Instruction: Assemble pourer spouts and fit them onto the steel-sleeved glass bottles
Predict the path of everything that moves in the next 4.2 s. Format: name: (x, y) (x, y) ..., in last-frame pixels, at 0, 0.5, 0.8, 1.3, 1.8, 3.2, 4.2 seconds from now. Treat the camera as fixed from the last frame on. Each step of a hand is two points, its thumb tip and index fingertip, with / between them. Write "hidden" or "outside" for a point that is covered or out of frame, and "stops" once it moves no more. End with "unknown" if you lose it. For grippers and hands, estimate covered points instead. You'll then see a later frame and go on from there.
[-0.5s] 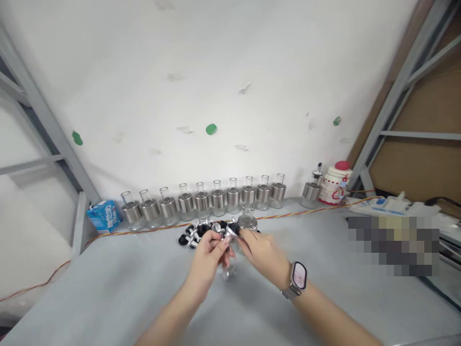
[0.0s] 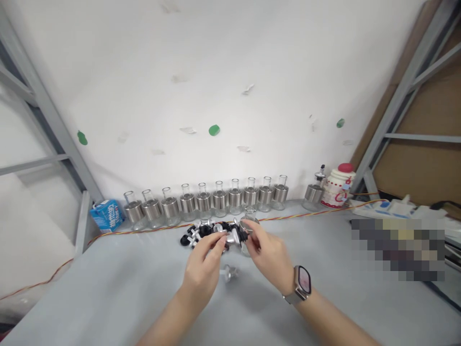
steel pourer spout with black stopper: (234, 236) (234, 236) (235, 246) (223, 237) (229, 242) (220, 227) (221, 232)
left hand: (221, 241)/(227, 236) (225, 248)/(229, 238) (243, 254)/(244, 253) (229, 245)/(229, 255) (230, 251)/(233, 253) (223, 232)/(231, 238) (219, 234)/(217, 251)
right hand: (249, 235)/(243, 223) (245, 233)/(237, 229) (241, 235)/(233, 235) (236, 244)/(239, 241) (237, 245)/(240, 248) (252, 229)/(255, 223) (259, 232)/(244, 216)

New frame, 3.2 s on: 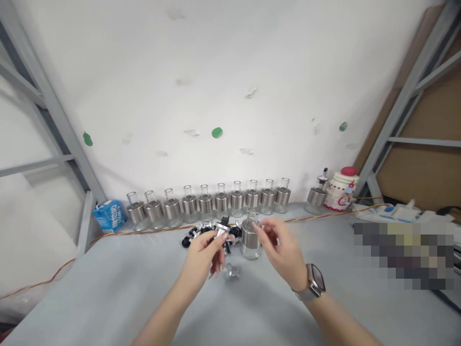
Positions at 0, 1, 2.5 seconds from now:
steel pourer spout with black stopper: (222, 229) (223, 234) (219, 246)
steel-sleeved glass bottle: (251, 236) (254, 230) (246, 248)
left hand: (226, 234)/(233, 241) (221, 236)/(219, 254) (221, 233)/(209, 253)
right hand: (254, 231)/(257, 225) (262, 235)/(246, 218) (246, 250)/(238, 233)

